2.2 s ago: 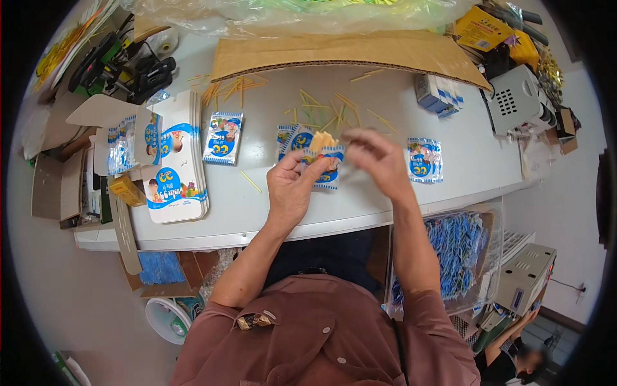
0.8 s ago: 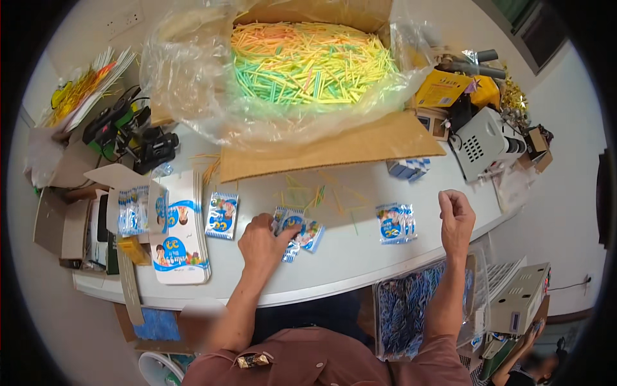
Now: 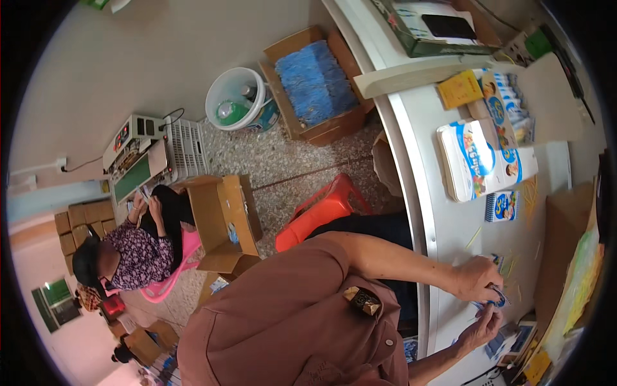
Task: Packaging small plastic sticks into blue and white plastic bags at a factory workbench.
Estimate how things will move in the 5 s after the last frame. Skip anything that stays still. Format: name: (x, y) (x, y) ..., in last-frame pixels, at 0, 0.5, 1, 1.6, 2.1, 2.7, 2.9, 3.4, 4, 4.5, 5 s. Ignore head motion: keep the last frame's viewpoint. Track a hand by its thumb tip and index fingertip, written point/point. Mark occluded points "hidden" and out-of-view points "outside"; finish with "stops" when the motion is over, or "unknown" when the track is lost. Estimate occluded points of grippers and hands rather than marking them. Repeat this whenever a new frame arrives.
blue and white plastic bag: (494, 298) (497, 279) (502, 272) (504, 258) (493, 268) (479, 282) (475, 282) (478, 276) (478, 273) (489, 267) (502, 313)
left hand: (491, 300)/(488, 295) (482, 281)/(477, 279) (484, 272)/(477, 270) (483, 262)/(474, 261) (479, 266)/(477, 270) (478, 285)/(471, 282) (475, 283)/(468, 282) (478, 278)/(472, 279) (478, 273)/(472, 276) (488, 272)/(482, 274) (498, 320)/(497, 320)
right hand: (492, 307)/(488, 308) (493, 289)/(490, 285) (496, 281)/(493, 273) (493, 267)/(492, 258) (485, 282)/(484, 275) unknown

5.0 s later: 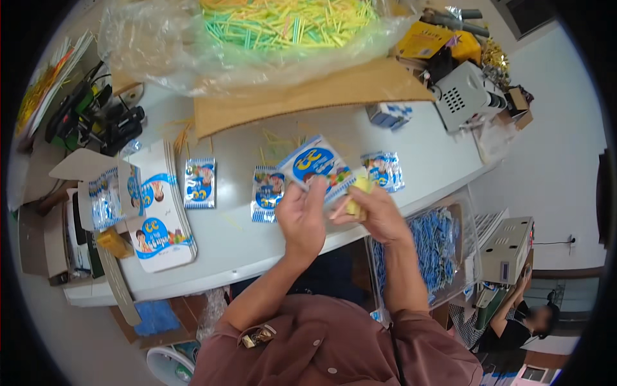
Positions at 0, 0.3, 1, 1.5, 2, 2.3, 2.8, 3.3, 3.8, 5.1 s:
blue and white plastic bag: (316, 167) (318, 176) (274, 179) (276, 185) (257, 191) (259, 196) (284, 210) (295, 217) (275, 215) (290, 233)
bunch of yellow sticks: (359, 193) (326, 210) (332, 194) (338, 189) (336, 173) (334, 164) (349, 174) (333, 180) (323, 211) (334, 218)
left hand: (317, 184)/(321, 178) (314, 187)/(316, 187) (273, 185)/(275, 179) (277, 183)/(278, 180) (257, 190)/(259, 188) (259, 193)/(262, 191) (282, 208)/(286, 209) (289, 215)/(293, 215) (272, 208)/(261, 194) (287, 239)/(288, 232)
right hand: (356, 184)/(342, 186) (325, 195)/(312, 183) (325, 192)/(321, 188) (338, 181)/(331, 179) (315, 155)/(315, 154) (329, 156)/(327, 154) (359, 156)/(346, 155) (344, 162)/(331, 160) (330, 195)/(320, 196) (335, 200)/(325, 205)

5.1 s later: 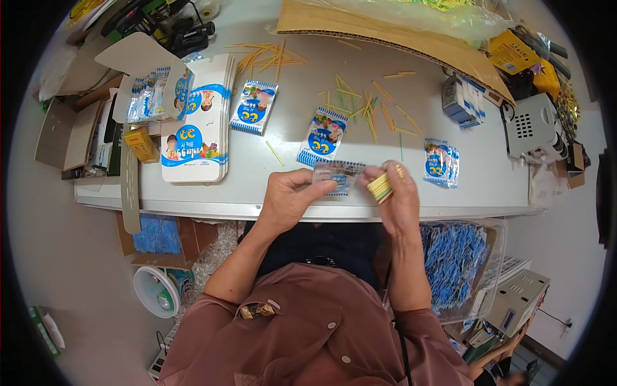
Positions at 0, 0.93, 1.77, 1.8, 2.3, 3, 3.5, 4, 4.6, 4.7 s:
blue and white plastic bag: (336, 179) (353, 193) (353, 195) (353, 195) (345, 181) (436, 163) stops
bunch of yellow sticks: (385, 184) (385, 159) (372, 173) (371, 172) (343, 178) hidden hidden hidden hidden hidden
left hand: (329, 186)/(333, 180) (340, 200)/(338, 202) (340, 201)/(340, 203) (340, 200)/(341, 201) (335, 192)/(337, 176) (316, 140)/(298, 138) (310, 134)/(305, 130) (315, 140)/(312, 147) (292, 156)/(306, 160) (304, 150)/(310, 149)
right hand: (392, 165)/(379, 168) (412, 143)/(392, 142) (381, 156)/(368, 164) (378, 156)/(362, 163) (363, 174)/(342, 151) (431, 158)/(441, 160) (507, 13)/(507, 7) outside outside unknown

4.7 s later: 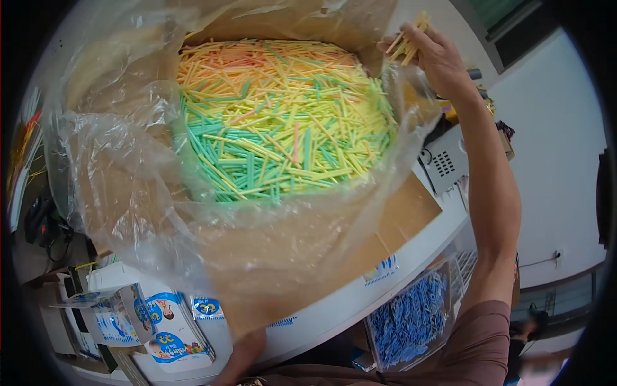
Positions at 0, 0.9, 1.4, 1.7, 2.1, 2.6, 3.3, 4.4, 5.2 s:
blue and white plastic bag: hidden (320, 264) (309, 264) (292, 267) (282, 286) (286, 292) (310, 305) (298, 303) (310, 302)
bunch of yellow-orange sticks: (410, 40) (343, 291) (333, 290) (344, 277) (332, 278) (332, 277) (350, 278) (338, 281) (345, 277)
left hand: (264, 313)/(267, 305) (315, 268)/(323, 264) (302, 267)/(311, 262) (286, 269)/(291, 260) (278, 289)/(280, 280) (285, 293)/(284, 284) (305, 303)/(306, 304) (299, 302)/(300, 298) (306, 302)/(307, 299)
right hand: (409, 29)/(395, 35) (346, 284)/(339, 278) (332, 285)/(323, 274) (334, 276)/(327, 272) (324, 277)/(322, 272) (326, 275)/(322, 270) (363, 262)/(351, 264) (347, 262)/(336, 266) (354, 261)/(343, 263)

